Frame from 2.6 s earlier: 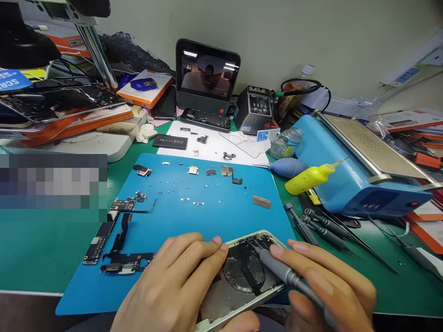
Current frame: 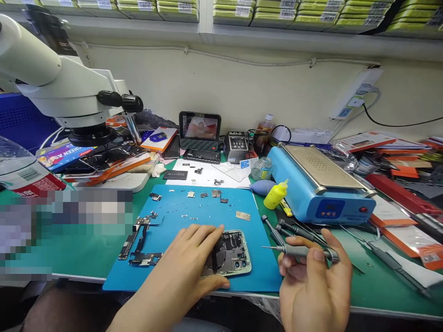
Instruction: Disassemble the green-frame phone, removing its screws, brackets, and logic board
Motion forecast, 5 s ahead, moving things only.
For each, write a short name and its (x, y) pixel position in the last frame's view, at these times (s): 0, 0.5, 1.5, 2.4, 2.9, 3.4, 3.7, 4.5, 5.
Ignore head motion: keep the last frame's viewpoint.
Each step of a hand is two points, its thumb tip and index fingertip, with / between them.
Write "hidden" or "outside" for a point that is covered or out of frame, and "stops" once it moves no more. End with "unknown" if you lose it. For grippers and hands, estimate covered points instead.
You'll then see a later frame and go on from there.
green phone frame: (216, 254) (215, 251) (213, 250) (210, 237) stops
gray precision screwdriver: (305, 253) (295, 248) (236, 214) (242, 229) (243, 228) (244, 231) (269, 221) (254, 241) (258, 243)
left hand: (217, 274)/(225, 227) (207, 265)/(224, 266) (214, 266)/(213, 247) (222, 243)/(224, 237) (219, 247)/(225, 239) (223, 248)/(227, 240) (214, 251)/(219, 239) (200, 257)/(221, 262) (207, 264)/(227, 261)
right hand: (312, 239)/(318, 229) (301, 237)/(308, 225) (236, 210)/(239, 211) (241, 220)/(249, 201) (242, 220)/(249, 201) (242, 224)/(249, 202) (272, 214)/(275, 201) (246, 238)/(253, 226) (247, 240)/(258, 227)

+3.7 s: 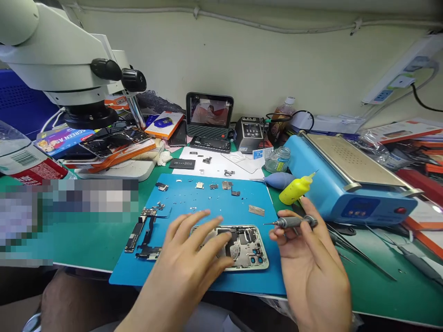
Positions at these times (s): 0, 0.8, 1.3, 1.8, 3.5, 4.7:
green phone frame: (231, 247) (230, 244) (227, 242) (222, 238) (226, 242) (228, 245)
gray precision screwdriver: (293, 222) (278, 246) (283, 247) (272, 242) (267, 238) (257, 235)
left hand: (229, 252)/(235, 238) (213, 258)/(237, 264) (221, 264)/(243, 263) (229, 262)/(241, 260) (226, 263)/(238, 261) (226, 259)/(239, 262)
right hand: (301, 215)/(300, 198) (267, 240)/(277, 228) (268, 242)/(282, 229) (263, 236)/(275, 217) (253, 237)/(273, 217) (257, 231)/(267, 211)

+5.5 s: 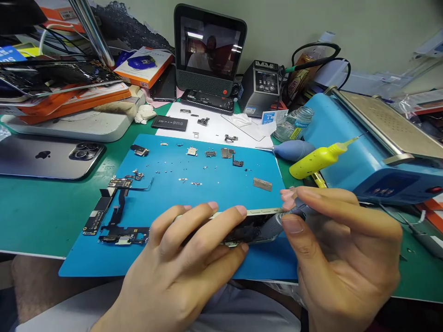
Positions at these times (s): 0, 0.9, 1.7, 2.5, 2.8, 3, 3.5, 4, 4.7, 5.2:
green phone frame: (235, 228) (231, 228) (231, 225) (236, 230) (236, 230) (236, 230) (234, 233) (229, 240) (230, 241) (238, 240)
gray precision screwdriver: (280, 220) (282, 213) (304, 209) (326, 203) (324, 204) (327, 207) (302, 222) (285, 234) (279, 232) (330, 225)
left hand: (228, 245)/(246, 248) (222, 243)/(245, 248) (216, 247)/(251, 247) (219, 188)/(223, 195) (216, 185)/(224, 193) (235, 217)/(229, 202) (235, 255)/(228, 229) (212, 251)/(231, 261) (219, 253)/(230, 263) (216, 256)/(230, 262)
right hand: (276, 213)/(313, 191) (289, 221)/(297, 183) (316, 200)/(326, 168) (340, 199)/(351, 173) (340, 199)/(349, 173) (338, 200)/(350, 170) (287, 222)/(322, 184) (264, 242)/(292, 207) (258, 236)/(277, 200) (320, 215)/(364, 181)

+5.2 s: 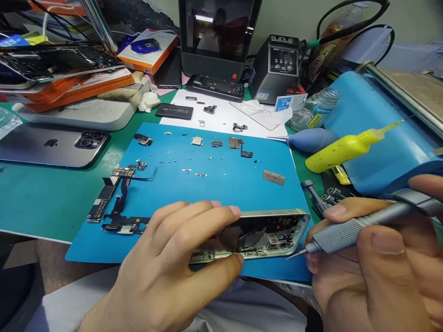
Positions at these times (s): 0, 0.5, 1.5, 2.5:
gray precision screwdriver: (363, 228) (367, 222) (373, 209) (400, 222)
left hand: (221, 251)/(236, 259) (210, 252)/(243, 239) (226, 192)/(231, 196) (240, 190)/(238, 186)

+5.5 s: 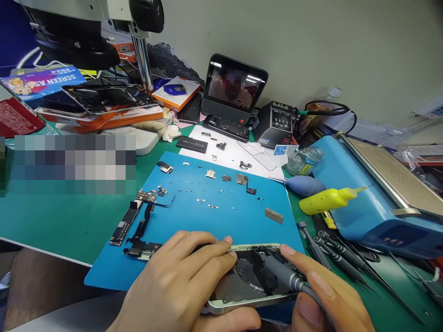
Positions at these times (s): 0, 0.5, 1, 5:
green phone frame: (246, 277) (255, 281) (257, 285) (255, 274)
left hand: (266, 315)/(238, 255) (249, 313)/(237, 258) (250, 257)/(254, 258) (265, 321)/(240, 259)

